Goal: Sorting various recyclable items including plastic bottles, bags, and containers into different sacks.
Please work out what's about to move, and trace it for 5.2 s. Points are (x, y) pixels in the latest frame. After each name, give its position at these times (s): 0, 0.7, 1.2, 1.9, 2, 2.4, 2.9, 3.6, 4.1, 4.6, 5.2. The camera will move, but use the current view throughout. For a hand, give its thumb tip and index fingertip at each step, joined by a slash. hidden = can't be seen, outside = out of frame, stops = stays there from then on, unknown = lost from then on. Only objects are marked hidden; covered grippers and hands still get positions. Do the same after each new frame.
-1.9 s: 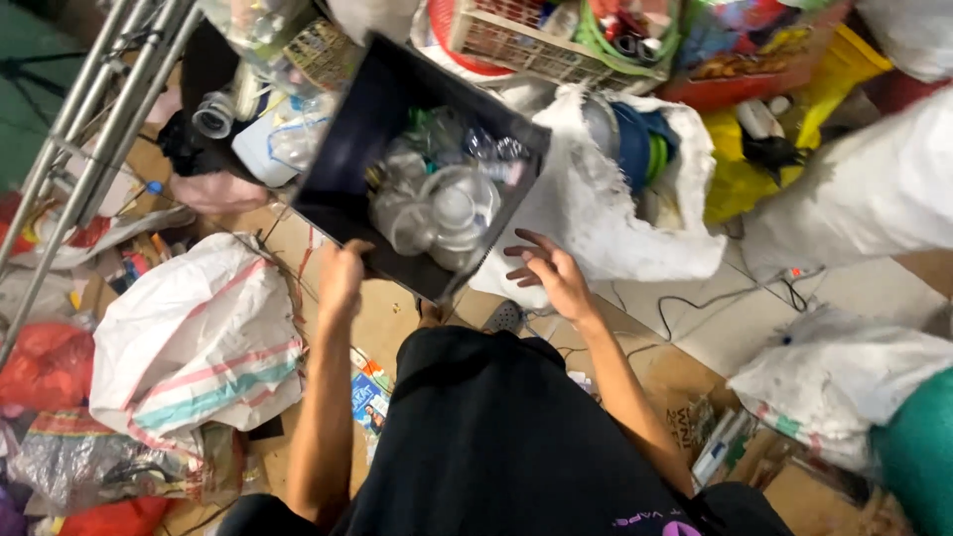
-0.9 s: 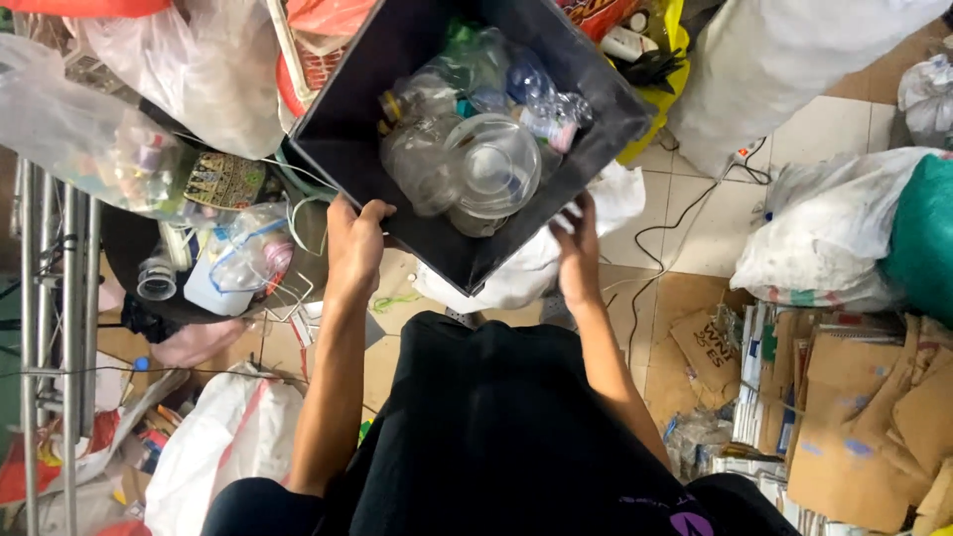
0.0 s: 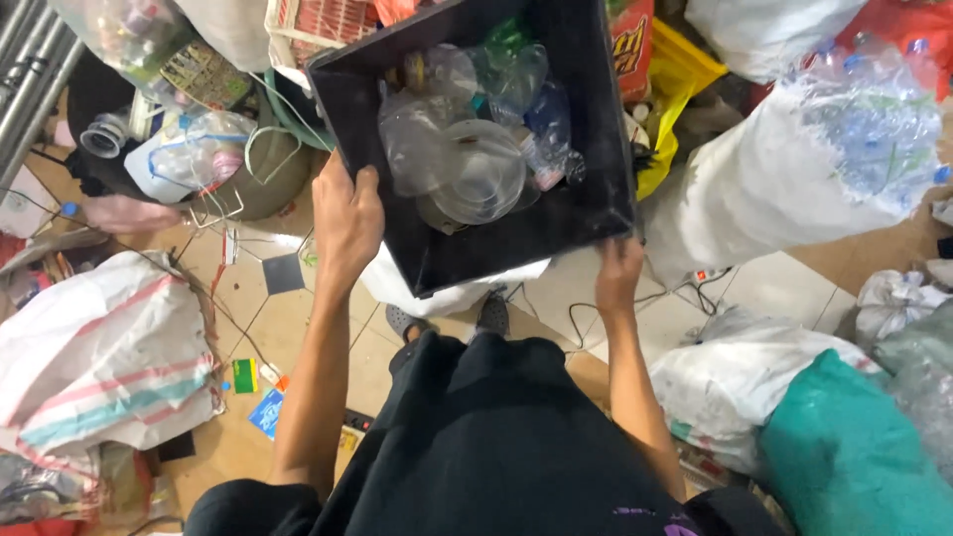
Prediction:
black square plastic bin with clear plastic cups and bottles: (474, 137) (461, 143) (440, 101) (398, 109) (376, 114) (300, 167) (308, 166) (365, 139) (405, 162) (431, 171) (567, 238)
left hand: (364, 166)/(367, 145) (343, 152)/(345, 160) (256, 111)/(281, 91) (269, 133)/(281, 112) (262, 146)/(273, 121) (222, 185)/(237, 156) (225, 255)/(240, 225) (258, 269)/(272, 245) (264, 216)/(283, 197) (280, 193)/(283, 159) (474, 210)/(470, 171)
right hand: (597, 232)/(610, 205) (601, 175)/(595, 176) (581, 192)/(561, 186) (539, 153)/(502, 157) (533, 153)/(497, 162) (491, 202)/(478, 143) (505, 209)/(491, 132) (559, 240)/(599, 134) (602, 255)/(649, 155) (639, 225)/(651, 155) (673, 257)/(668, 248)

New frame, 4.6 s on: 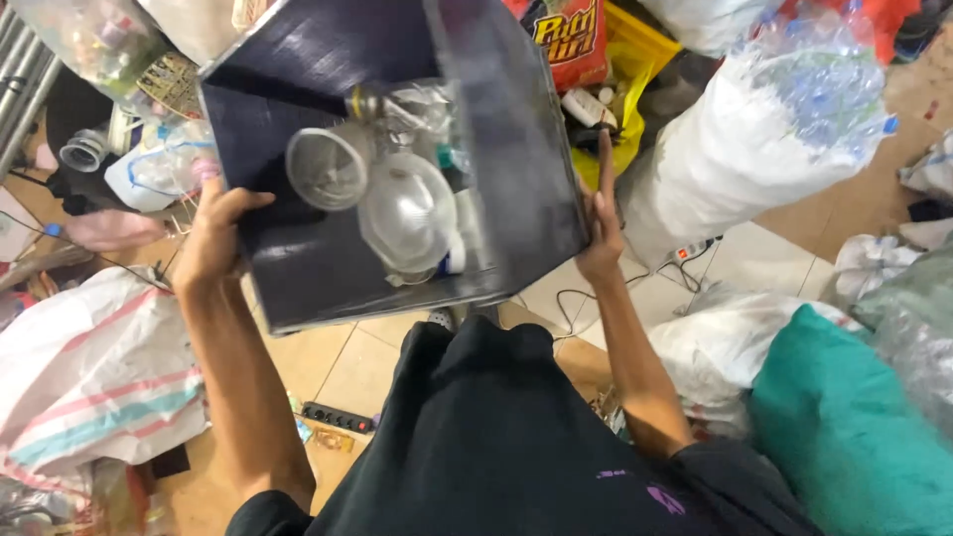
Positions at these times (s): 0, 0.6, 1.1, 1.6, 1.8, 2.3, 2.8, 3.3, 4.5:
black square plastic bin with clear plastic cups and bottles: (399, 167) (536, 228) (616, 202) (653, 172) (634, 173) (642, 169) (654, 160) (649, 167) (647, 179)
left hand: (256, 198)/(259, 168) (446, 208)/(440, 173) (521, 199)/(517, 153) (549, 184)/(541, 130) (549, 185)/(539, 129) (554, 181)/(540, 128) (564, 176)/(550, 119) (561, 183)/(550, 121) (551, 186)/(546, 130)
right hand: (595, 201)/(601, 139) (635, 236)/(632, 232) (718, 241)/(723, 224) (777, 199)/(773, 200) (789, 175)/(786, 168) (785, 151)/(786, 151) (791, 152)/(799, 148) (777, 165)/(770, 158) (763, 201)/(756, 196)

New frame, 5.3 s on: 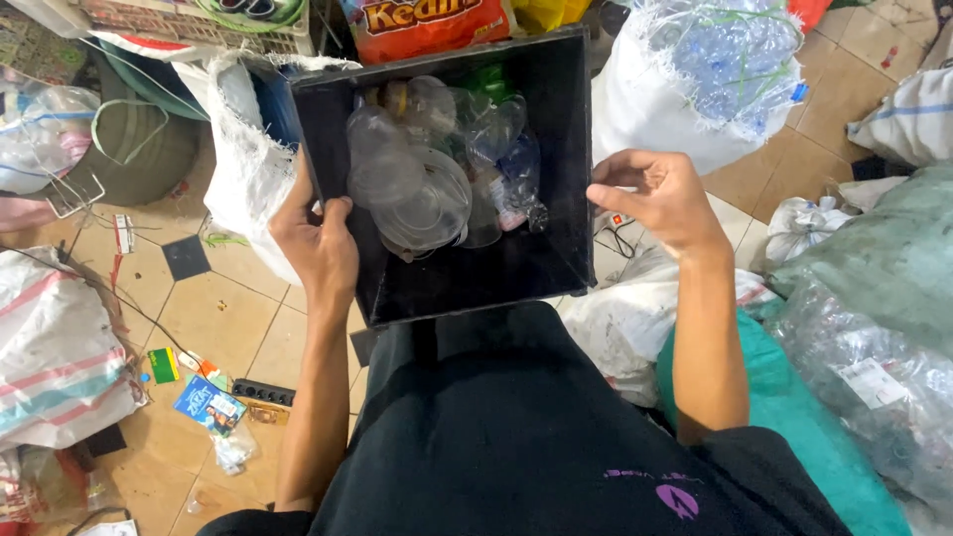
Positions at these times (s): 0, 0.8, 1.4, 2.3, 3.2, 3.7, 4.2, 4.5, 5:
black square plastic bin with clear plastic cups and bottles: (450, 176) (451, 181) (455, 185) (494, 185) (561, 262) (543, 247) (542, 214) (531, 214) (531, 214)
left hand: (339, 202)/(309, 139) (347, 212)/(317, 149) (360, 212)/(325, 149) (386, 209)/(356, 147) (505, 230)/(506, 198) (465, 250)/(463, 240) (454, 254)/(455, 249) (452, 257)/(451, 248) (438, 252)/(437, 244)
right hand: (592, 194)/(592, 185) (564, 176)/(582, 175) (561, 174)/(584, 160) (582, 188)/(606, 150) (594, 311)/(596, 301) (568, 290)/(570, 285) (547, 252)/(560, 251) (553, 263)/(552, 263) (546, 325)/(548, 319)

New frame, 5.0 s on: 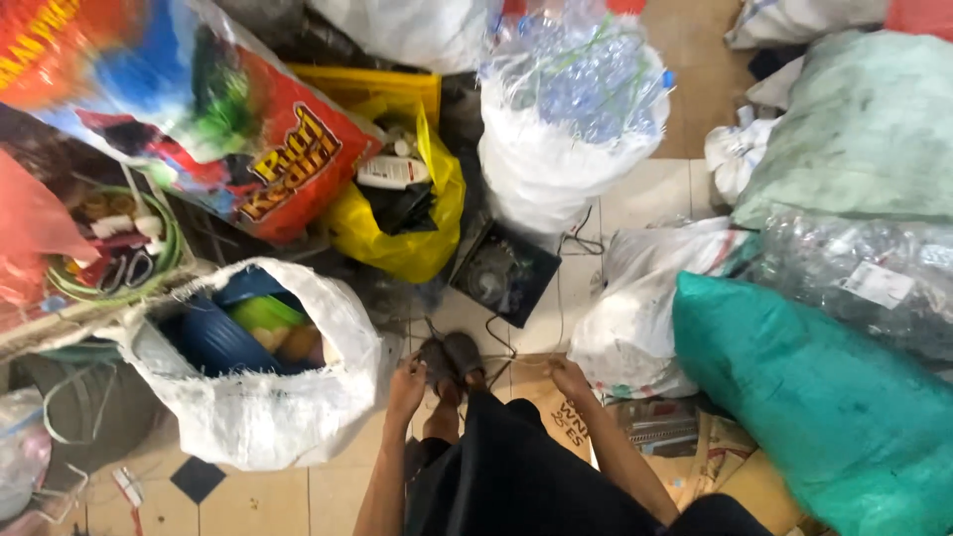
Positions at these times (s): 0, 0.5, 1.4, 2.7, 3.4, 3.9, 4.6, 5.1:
left hand: (422, 357)/(417, 347) (425, 347)/(427, 332) (512, 342)/(511, 333) (482, 334)/(486, 315) (367, 467)/(367, 444) outside/(176, 518) outside outside
right hand: (549, 367)/(548, 359) (540, 343)/(532, 334) (640, 319)/(628, 315) (613, 268)/(579, 271) (444, 411)/(407, 367) outside/(194, 531) (303, 451)/(284, 414) (326, 381)/(328, 343)

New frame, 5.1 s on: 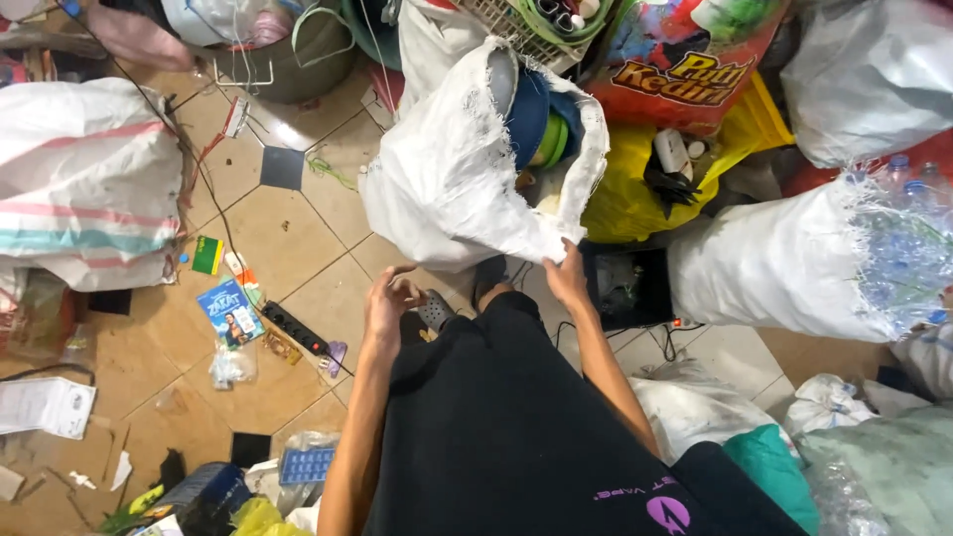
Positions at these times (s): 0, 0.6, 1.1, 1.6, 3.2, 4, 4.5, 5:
colourful printed rice sack: (688, 60) (688, 60) (688, 60) (688, 60) outside outside (602, 100) (321, 57)
white woven sack of blue and green plastic bowls: (484, 161) (481, 172) (495, 182) (498, 164) (475, 155) stops
left hand: (386, 270)/(412, 267) (482, 143)/(478, 146) (505, 83)/(471, 67) (478, 73)/(475, 78) (537, 112)/(540, 110) (607, 173)/(596, 125) (538, 255)/(499, 147) (272, 187)/(225, 152)
right hand: (543, 260)/(565, 238) (557, 222)/(583, 218) (557, 225)/(568, 230) (560, 226)/(565, 239) outside outside unknown

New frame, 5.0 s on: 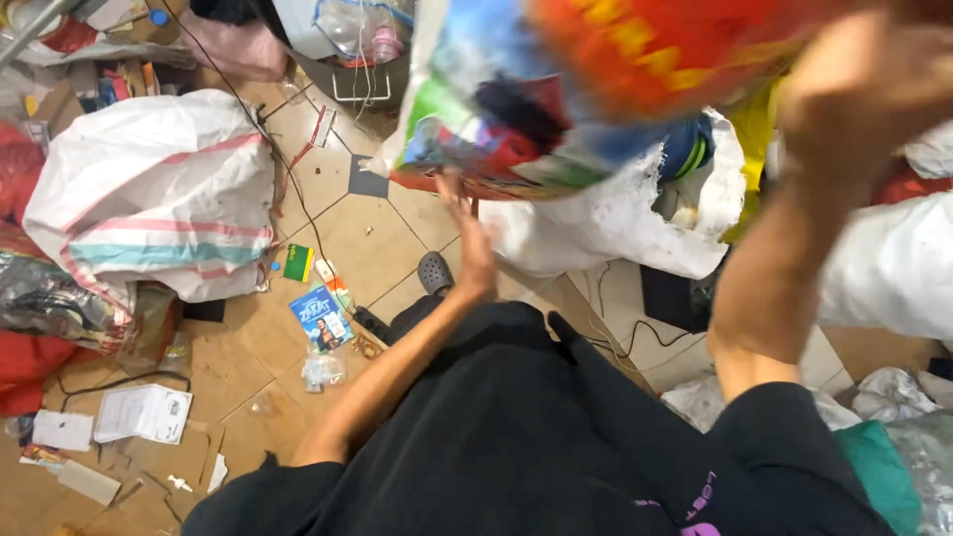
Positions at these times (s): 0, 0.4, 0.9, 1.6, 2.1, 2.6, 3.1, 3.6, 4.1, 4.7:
colourful printed rice sack: (596, 89) (446, 81) (373, 29) (426, 91) (495, 86) (494, 45) (491, 69) stops
left hand: (504, 219)/(441, 176) (392, 152)/(436, 139) (424, 113)/(429, 113) (393, 108)/(425, 115) (421, 62)/(441, 89) (422, 54)/(426, 68) (462, 40)/(477, 14) outside (604, 265)/(636, 251) (644, 302)/(641, 317)
right hand: (803, 32)/(815, 14) (493, 96)/(499, 84) (467, 83)/(458, 69) (462, 127)/(455, 112) (466, 108)/(467, 101) (446, 72)/(481, 43) outside (481, 95)/(512, 83) (613, 247)/(597, 212) (667, 362)/(634, 339)

